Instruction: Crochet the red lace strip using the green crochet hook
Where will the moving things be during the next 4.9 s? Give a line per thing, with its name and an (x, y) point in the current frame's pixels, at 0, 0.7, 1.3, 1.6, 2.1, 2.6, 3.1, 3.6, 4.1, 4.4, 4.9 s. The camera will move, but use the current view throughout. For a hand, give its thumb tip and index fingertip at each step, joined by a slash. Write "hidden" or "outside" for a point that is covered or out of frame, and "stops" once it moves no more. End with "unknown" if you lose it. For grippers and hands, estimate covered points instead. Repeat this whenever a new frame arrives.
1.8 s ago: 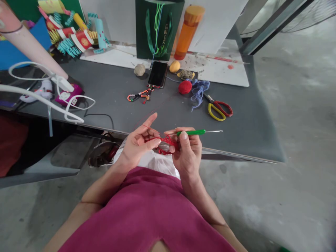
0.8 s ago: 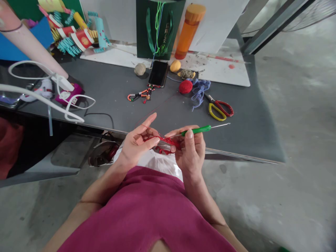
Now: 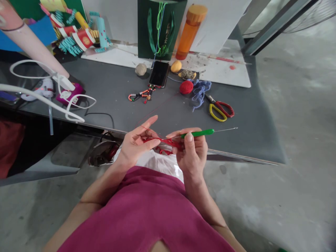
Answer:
green crochet hook: (200, 134) (200, 136) (200, 140) (197, 145) (191, 164) (183, 165) (182, 162) (199, 137) (187, 151) (187, 149) (199, 137)
red lace strip: (166, 143) (165, 143) (165, 144) (163, 145) (158, 144) (155, 142) (157, 147) (165, 147) (161, 147) (164, 147) (164, 148)
left hand: (162, 142)/(158, 118) (159, 142)/(157, 118) (157, 143)/(156, 117) (157, 143)/(155, 116) (156, 140)/(153, 116) (155, 139)/(148, 112) (163, 142)/(163, 121) (162, 143)/(163, 124) (163, 141)/(159, 119) (164, 142)/(164, 123) (162, 141)/(161, 126)
right hand: (187, 131)/(180, 136) (185, 134)/(178, 137) (182, 138)/(175, 140) (178, 143)/(173, 143) (167, 150)/(161, 146) (165, 150)/(160, 143) (164, 147)/(161, 144) (185, 137)/(180, 136) (168, 145)/(165, 142) (171, 142)/(169, 142) (187, 137)/(181, 136)

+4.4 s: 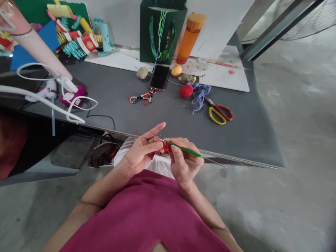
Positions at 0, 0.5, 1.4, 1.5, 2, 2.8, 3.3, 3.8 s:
green crochet hook: (187, 150) (199, 139) (187, 148) (192, 146) (184, 140) (182, 158) (195, 143) (187, 142)
left hand: (165, 144)/(165, 126) (162, 143)/(162, 128) (164, 143)/(162, 122) (163, 143)/(161, 121) (167, 149)/(166, 126) (167, 142)/(162, 119) (164, 140)/(162, 120) (165, 141)/(163, 122)
right hand: (171, 144)/(169, 143) (188, 139)/(182, 138) (171, 143)/(168, 142) (176, 142)/(173, 141) (176, 139)/(172, 139) (164, 145)/(164, 143) (182, 139)/(177, 139) (174, 138)/(169, 138)

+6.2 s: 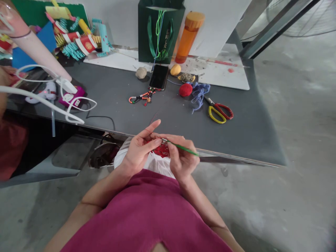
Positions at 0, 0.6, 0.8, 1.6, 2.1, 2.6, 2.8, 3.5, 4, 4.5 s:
green crochet hook: (185, 149) (195, 137) (185, 134) (190, 146) (183, 137) (184, 154) (186, 147) (190, 137) (195, 134) (192, 160)
left hand: (163, 139)/(160, 122) (162, 141)/(162, 127) (163, 144)/(166, 127) (162, 141)/(160, 124) (165, 146)/(166, 128) (166, 144)/(161, 120) (166, 145)/(163, 123) (163, 143)/(163, 123) (162, 145)/(161, 127) (161, 143)/(158, 122)
right hand: (166, 143)/(165, 140) (184, 136)/(180, 136) (179, 134)/(172, 136) (172, 141)/(170, 139) (175, 135)/(169, 137) (166, 143)/(167, 141) (171, 139)/(171, 138) (178, 135)/(177, 135) (184, 135)/(179, 139) (171, 150)/(166, 147)

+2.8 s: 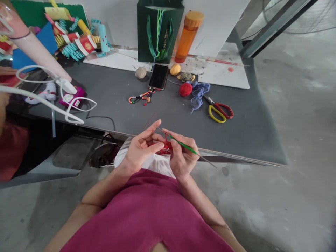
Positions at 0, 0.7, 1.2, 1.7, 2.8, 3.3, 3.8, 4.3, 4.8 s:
green crochet hook: (185, 146) (190, 137) (194, 134) (191, 159) (181, 138) (179, 153) (193, 136) (181, 149) (192, 140)
left hand: (166, 145)/(162, 122) (163, 143)/(162, 123) (162, 145)/(161, 126) (160, 142)/(157, 121) (166, 146)/(166, 127) (164, 140)/(162, 123) (161, 141)/(161, 125) stops
right hand: (171, 139)/(170, 138) (178, 134)/(176, 134) (184, 135)/(178, 138) (170, 149)/(166, 146) (172, 137)/(169, 138) (164, 143)/(162, 141) (183, 135)/(179, 136) (163, 144)/(162, 140) (178, 137)/(174, 138)

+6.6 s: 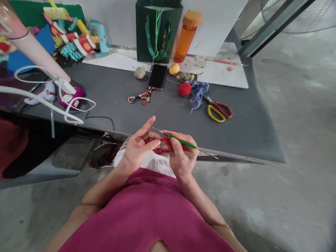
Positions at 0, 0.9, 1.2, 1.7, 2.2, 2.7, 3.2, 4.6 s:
green crochet hook: (184, 142) (182, 135) (183, 134) (184, 133) (187, 131) (190, 130) (191, 130) (191, 134)
right hand: (170, 138)/(170, 138) (176, 134)/(170, 133) (176, 133)/(171, 133) (177, 132)/(172, 133) (181, 129)/(176, 133) (184, 129)/(178, 134) (183, 129)/(179, 133) (181, 133)/(176, 137)

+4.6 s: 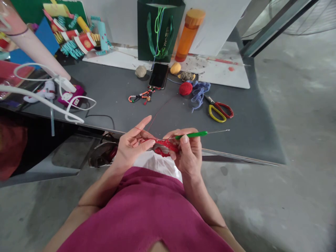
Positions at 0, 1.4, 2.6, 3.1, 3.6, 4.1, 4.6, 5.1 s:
green crochet hook: (193, 134) (194, 150) (185, 152) (194, 137) (182, 139) (178, 155) (194, 140) (184, 137)
left hand: (156, 141)/(153, 117) (154, 141)/(149, 117) (159, 144)/(159, 122) (158, 144)/(157, 119) (161, 145)/(158, 118) (161, 141)/(159, 121) stops
right hand: (182, 133)/(177, 137) (175, 148)/(170, 145) (167, 146)/(165, 143) (182, 138)/(177, 138) (169, 139)/(167, 138) (163, 146)/(160, 144) (181, 139)/(177, 138) (172, 134)/(168, 136)

